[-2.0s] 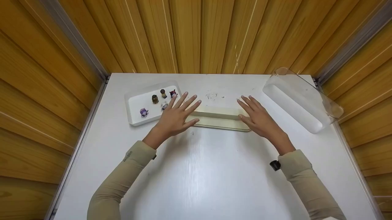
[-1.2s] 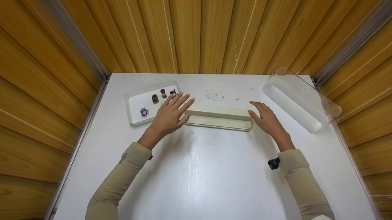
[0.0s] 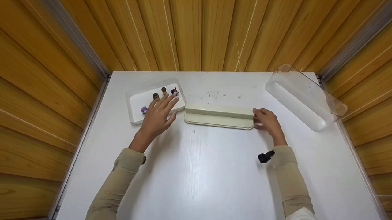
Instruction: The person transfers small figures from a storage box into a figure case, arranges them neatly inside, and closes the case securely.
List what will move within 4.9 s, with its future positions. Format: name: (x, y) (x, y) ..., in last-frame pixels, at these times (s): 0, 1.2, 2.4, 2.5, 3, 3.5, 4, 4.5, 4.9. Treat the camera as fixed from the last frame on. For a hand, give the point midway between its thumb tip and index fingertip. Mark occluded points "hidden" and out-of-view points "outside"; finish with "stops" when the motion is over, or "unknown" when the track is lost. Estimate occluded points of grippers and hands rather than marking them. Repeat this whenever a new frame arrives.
left hand: (180, 106) (154, 102) (149, 106) (150, 108) (148, 110) (152, 112) stops

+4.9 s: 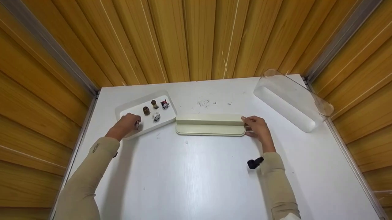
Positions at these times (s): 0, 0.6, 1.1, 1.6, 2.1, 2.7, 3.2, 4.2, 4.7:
purple mini figure: (137, 125) (137, 125) (137, 123) (137, 121) (142, 118) (146, 118) (146, 117) (162, 120) (169, 124)
left hand: (142, 126) (141, 126) (141, 126) (141, 124) (147, 120) (150, 119) (152, 119) (167, 122) (176, 127)

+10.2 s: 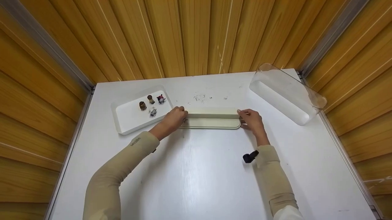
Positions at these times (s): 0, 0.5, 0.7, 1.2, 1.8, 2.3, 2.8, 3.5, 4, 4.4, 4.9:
left hand: (188, 119) (188, 119) (188, 119) (176, 114) (157, 110) (155, 110) (154, 111) (150, 107) stops

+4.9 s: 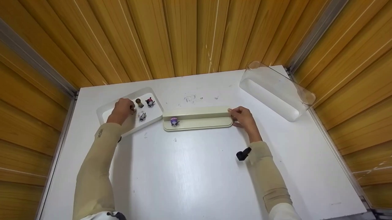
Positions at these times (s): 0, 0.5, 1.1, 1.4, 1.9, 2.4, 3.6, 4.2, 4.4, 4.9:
stocky dark brown mini figure: (132, 109) (133, 109) (130, 111) (128, 109) (134, 108) (145, 108) (162, 113) (173, 113) (178, 114) (184, 118)
left hand: (138, 112) (137, 111) (136, 112) (133, 111) (139, 108) (150, 109) (166, 114) (178, 115) (183, 116) (190, 119)

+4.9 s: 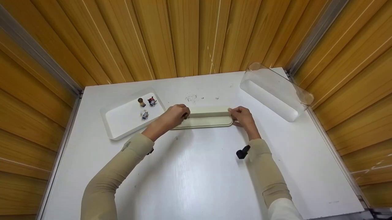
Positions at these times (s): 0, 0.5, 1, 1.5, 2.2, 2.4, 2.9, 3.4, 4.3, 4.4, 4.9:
left hand: (191, 117) (193, 119) (197, 121) (196, 120) (193, 120) (194, 120) (194, 121) (194, 121) (187, 113) (186, 113) (177, 110)

